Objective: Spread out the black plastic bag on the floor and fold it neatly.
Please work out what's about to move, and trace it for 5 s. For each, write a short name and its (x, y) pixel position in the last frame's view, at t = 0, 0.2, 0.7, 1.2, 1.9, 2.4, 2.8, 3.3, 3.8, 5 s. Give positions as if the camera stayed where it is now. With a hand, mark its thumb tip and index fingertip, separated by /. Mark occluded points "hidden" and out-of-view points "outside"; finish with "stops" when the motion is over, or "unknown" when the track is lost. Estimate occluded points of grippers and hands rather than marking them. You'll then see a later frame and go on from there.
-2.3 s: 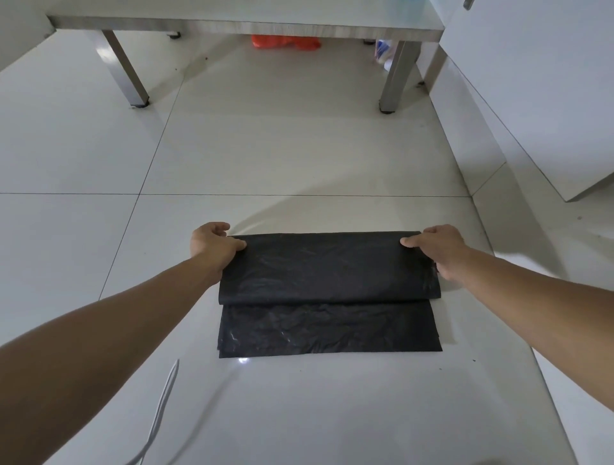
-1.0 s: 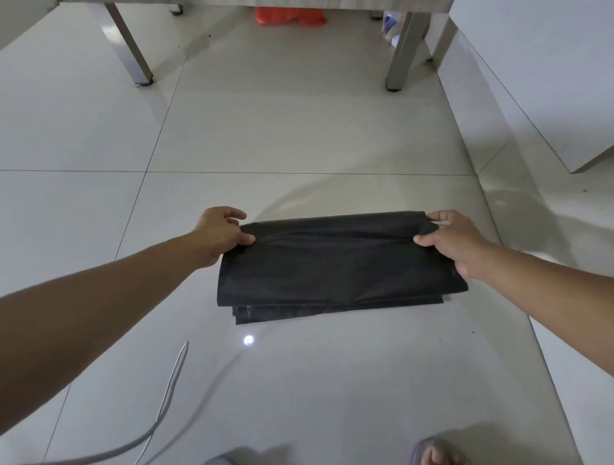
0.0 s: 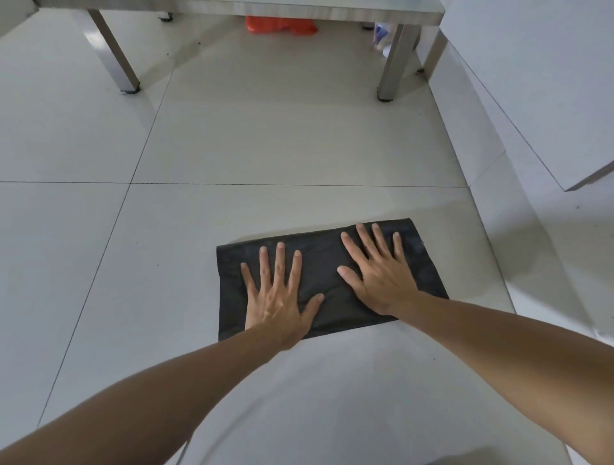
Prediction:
left hand: (320, 291)/(294, 249) (319, 290)/(291, 249) (278, 271)/(240, 251) (320, 272)/(313, 235) (316, 278)/(296, 238) (287, 279)/(261, 241) (290, 285)/(259, 243) (285, 282)/(235, 273) (291, 280)/(278, 282) (312, 296)/(313, 279)
right hand: (342, 267)/(348, 237) (352, 259)/(358, 231) (377, 250)/(393, 222) (324, 262)/(324, 235) (362, 254)/(370, 226) (378, 255)/(385, 226) (383, 272)/(412, 249) (366, 273)/(385, 267) (357, 271)/(367, 266) (364, 245)/(363, 249)

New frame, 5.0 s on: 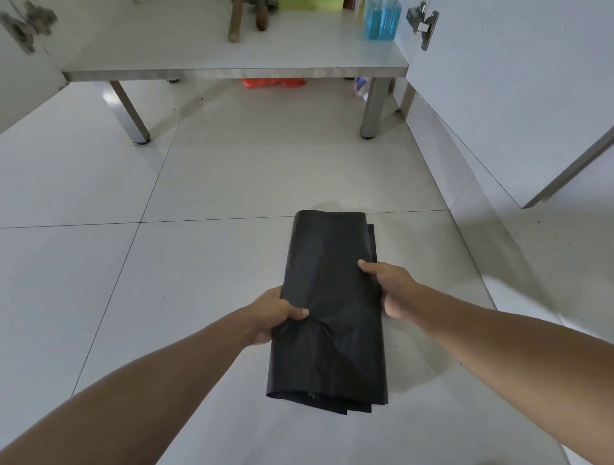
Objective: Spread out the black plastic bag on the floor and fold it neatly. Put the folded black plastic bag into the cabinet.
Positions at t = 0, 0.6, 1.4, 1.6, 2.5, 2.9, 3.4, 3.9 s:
black plastic bag: (329, 307) (288, 290) (287, 299) (287, 302) (293, 292) (272, 253) (148, 95) (136, 14)
left hand: (309, 317)/(309, 302) (242, 284)/(238, 265) (226, 299)/(202, 290) (228, 308)/(205, 290) (228, 313)/(201, 294) (193, 283)/(189, 267) (45, 112)/(20, 96) (35, 31)/outside
right hand: (353, 267)/(354, 271) (336, 218)/(343, 200) (343, 235)/(337, 207) (328, 229)/(303, 216) (343, 255)/(344, 242) (328, 222)/(320, 200) (217, 48)/(222, 23) outside

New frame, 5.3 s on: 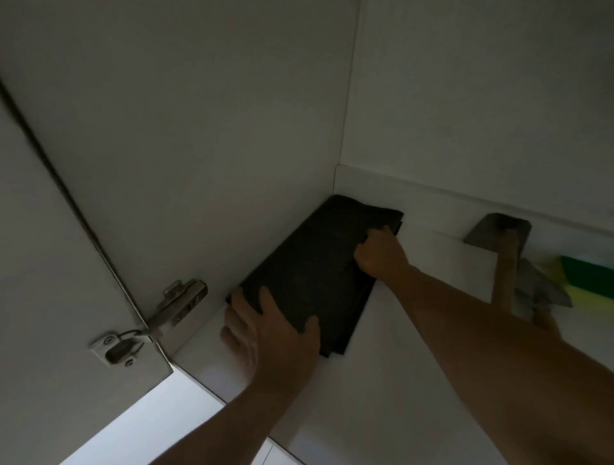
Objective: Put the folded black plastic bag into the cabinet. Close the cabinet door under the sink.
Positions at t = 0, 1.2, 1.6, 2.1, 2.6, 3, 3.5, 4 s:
black plastic bag: (319, 268) (318, 267) (319, 266) (320, 268) (327, 284) stops
left hand: (317, 311)/(262, 283) (334, 339)/(274, 284) (324, 330)/(279, 284) (324, 347)/(278, 294) outside/(243, 363) unknown
right hand: (363, 246)/(360, 261) (349, 274)/(367, 253) (346, 276)/(366, 253) (347, 289)/(369, 263) (377, 418)/(402, 347) unknown

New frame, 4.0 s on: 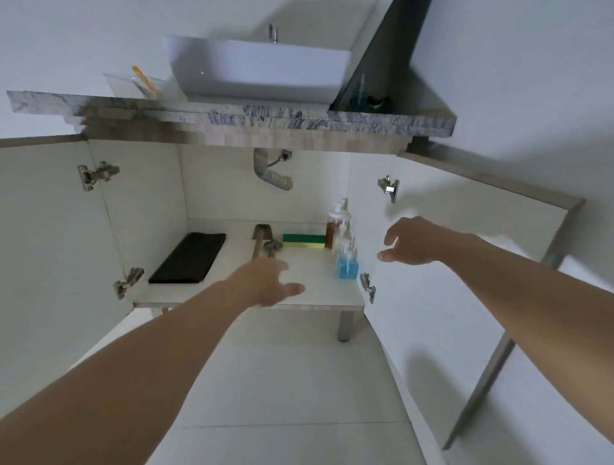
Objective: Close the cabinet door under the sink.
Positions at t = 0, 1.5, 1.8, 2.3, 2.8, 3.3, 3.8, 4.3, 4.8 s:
wood-grain cabinet door: (460, 288) (382, 267) (345, 262) (316, 229) (327, 214) (331, 209) (207, 164) stops
wood-grain cabinet door with plastic film patch: (53, 254) (53, 254) (53, 254) (53, 254) (53, 254) (53, 254) (53, 254) (15, 284) (25, 290)
left hand: (304, 285)/(286, 264) (371, 287)/(378, 277) (310, 266)/(315, 260) (253, 227)/(254, 229) (274, 216)/(237, 200) (285, 225)/(249, 192) (191, 211)/(179, 198) outside outside
right hand: (378, 249)/(394, 248) (412, 172)/(392, 174) (349, 173)/(345, 163) (292, 163)/(293, 171) (293, 171)/(284, 144) (294, 172)/(283, 144) (225, 167)/(224, 163) (5, 170)/outside outside

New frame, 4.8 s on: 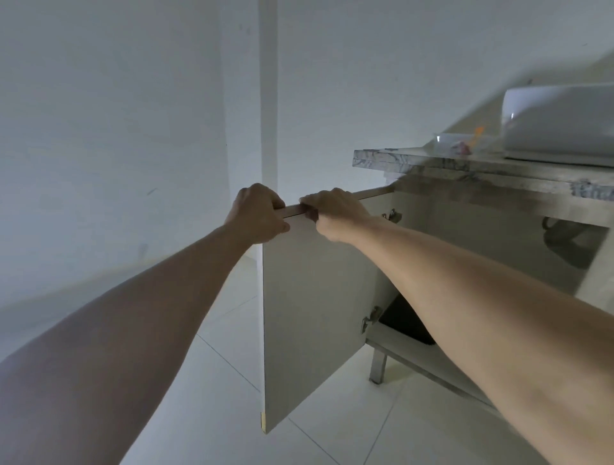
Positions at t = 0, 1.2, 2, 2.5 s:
wood-grain cabinet door: (600, 278) (600, 278) outside outside
wood-grain cabinet door with plastic film patch: (317, 307) (441, 331) (435, 295) (427, 286)
left hand: (285, 225)/(286, 218) (507, 270)/(459, 210) (510, 276)/(530, 216) (521, 289)/(549, 229)
right hand: (318, 211)/(310, 217) (551, 242)/(564, 246) outside/(605, 241) (611, 297)/outside

